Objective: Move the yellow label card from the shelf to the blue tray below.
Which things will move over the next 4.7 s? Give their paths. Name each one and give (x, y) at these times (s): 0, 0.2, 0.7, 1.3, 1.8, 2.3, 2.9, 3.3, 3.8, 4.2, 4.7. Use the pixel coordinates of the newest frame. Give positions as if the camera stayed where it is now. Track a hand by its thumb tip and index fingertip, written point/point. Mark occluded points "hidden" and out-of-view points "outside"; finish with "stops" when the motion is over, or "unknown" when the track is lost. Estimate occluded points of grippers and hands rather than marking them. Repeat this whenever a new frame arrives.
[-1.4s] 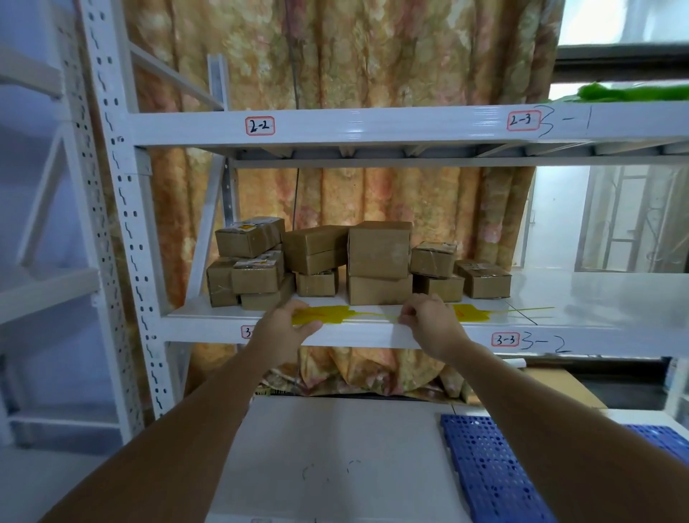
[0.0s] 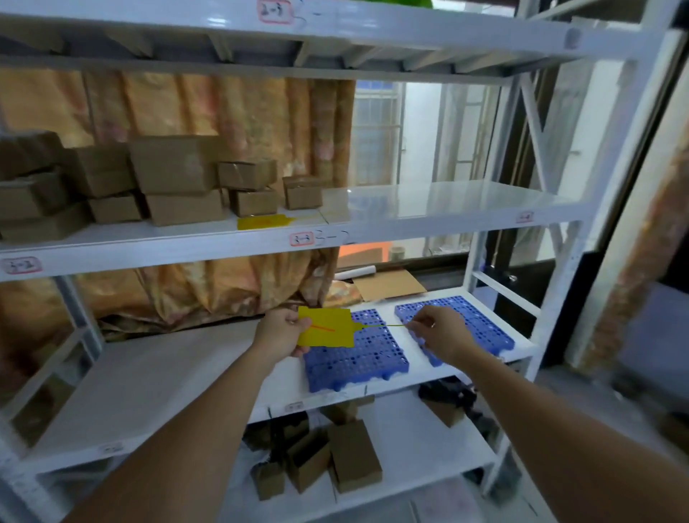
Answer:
yellow label card marked 1: (326, 327) (367, 335) (420, 331) (441, 333) (442, 343) stops
left hand: (307, 321)/(303, 323) (350, 327)/(341, 327) (404, 324)/(396, 323) (441, 346)/(423, 322) (446, 351)/(421, 331) (447, 357)/(419, 337) (440, 334)/(414, 321) (428, 289)/(401, 275) (411, 296)/(380, 281) (366, 305)/(324, 292) (312, 310)/(253, 300)
right hand: (413, 325)/(418, 331) (447, 338)/(455, 346) (489, 336)/(493, 338) (497, 331)/(499, 333) (488, 333)/(491, 334) (487, 335)/(490, 335) (478, 316)/(474, 313) (461, 276)/(457, 268) (443, 287)/(436, 274) (398, 293)/(384, 279) (347, 289)/(330, 279)

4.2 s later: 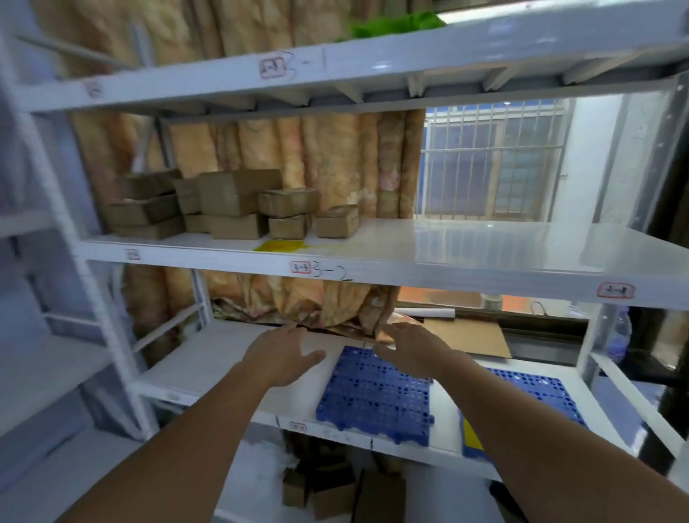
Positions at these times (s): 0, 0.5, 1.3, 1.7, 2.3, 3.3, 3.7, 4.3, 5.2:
yellow label card marked 2: (281, 246) (281, 246) (281, 246) (281, 246) (283, 248) (277, 283) (298, 345) (319, 382) (339, 400)
left hand: (326, 350)/(304, 325) (237, 337)/(210, 313) (247, 250)/(237, 240) (266, 238)/(252, 248) (280, 243)/(267, 240) (261, 263)/(251, 282) (284, 323)/(282, 339) (308, 369)/(311, 365) (331, 415)/(330, 384)
right hand: (374, 347)/(378, 328) (285, 327)/(293, 312) (303, 251)/(310, 239) (326, 244)/(339, 245) (320, 248)/(333, 255) (328, 294)/(340, 304) (378, 371)/(378, 380) (381, 405)/(387, 416) (403, 411)/(407, 416)

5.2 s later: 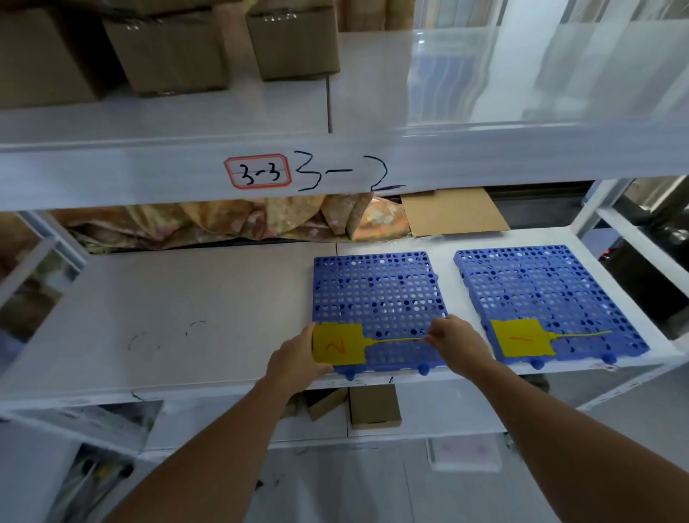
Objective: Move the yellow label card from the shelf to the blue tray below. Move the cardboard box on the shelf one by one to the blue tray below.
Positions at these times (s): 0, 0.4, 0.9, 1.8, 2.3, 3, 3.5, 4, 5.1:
left hand: (335, 368)/(318, 323) (333, 369)/(319, 329) (329, 364)/(297, 315) (255, 269)/(241, 229) (67, 421)/(59, 315) unknown
right hand: (427, 336)/(434, 342) (421, 338)/(428, 344) (423, 323)/(431, 320) (318, 265)/(347, 219) (151, 377)/(194, 284) unknown

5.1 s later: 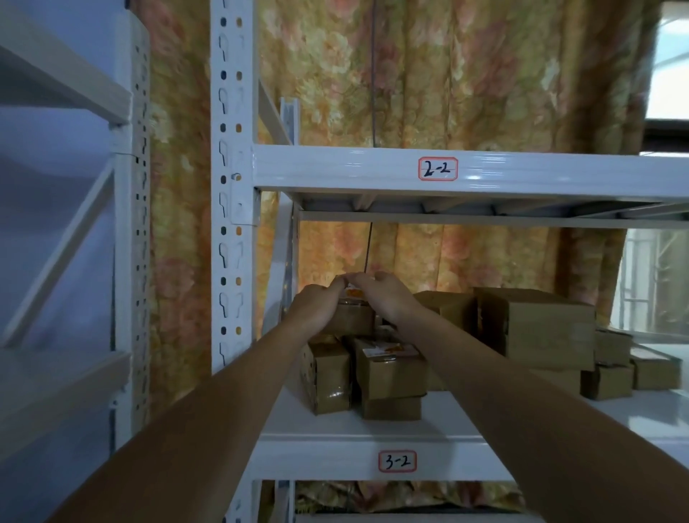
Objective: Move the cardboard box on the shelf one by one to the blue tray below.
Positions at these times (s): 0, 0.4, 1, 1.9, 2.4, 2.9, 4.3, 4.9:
small cardboard box marked 4-16: (351, 308) (354, 264) (375, 265) outside outside outside outside outside
left hand: (345, 271)/(343, 310) (333, 247)/(345, 266) (360, 248)/(365, 240) outside outside outside outside outside
right hand: (347, 266)/(361, 271) (359, 241)/(361, 253) (374, 255)/(382, 252) outside outside outside outside outside

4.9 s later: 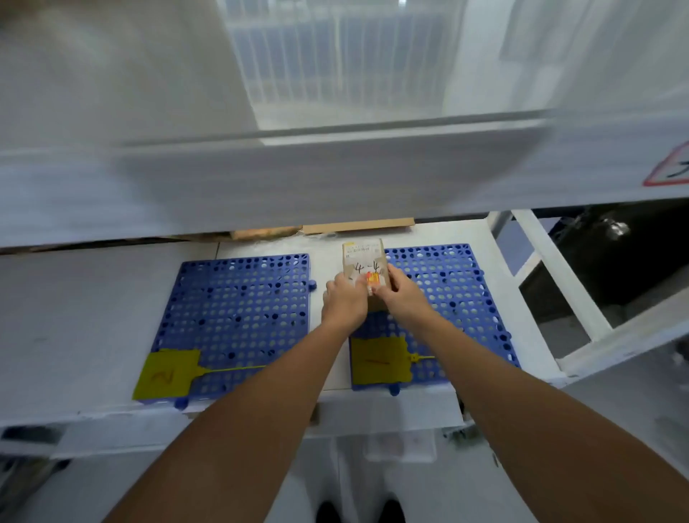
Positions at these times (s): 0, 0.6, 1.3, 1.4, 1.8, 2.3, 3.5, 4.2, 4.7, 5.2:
left hand: (361, 271)/(347, 277) (354, 265)/(339, 266) (316, 251)/(297, 212) (301, 267)/(280, 222) (142, 439)/(98, 353) outside unknown
right hand: (373, 281)/(372, 267) (372, 277)/(391, 255) (347, 256)/(360, 205) (339, 266)/(351, 212) (189, 423)/(193, 319) outside unknown

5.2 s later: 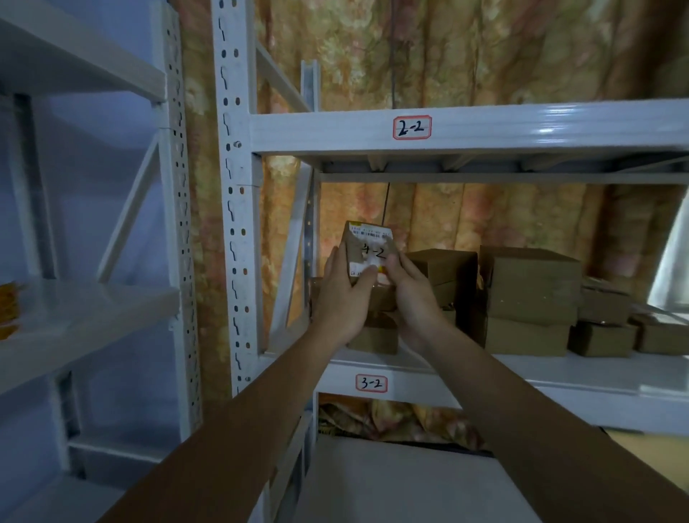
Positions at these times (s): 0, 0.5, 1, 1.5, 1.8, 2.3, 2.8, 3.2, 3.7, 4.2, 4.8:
small cardboard box marked 4-2: (369, 262) (451, 282) outside outside outside outside outside outside outside outside outside
left hand: (376, 262)/(358, 237) (454, 278)/(433, 246) outside outside outside outside outside outside outside outside outside
right hand: (386, 257)/(382, 249) (459, 284)/(473, 265) outside outside outside outside outside outside outside outside outside

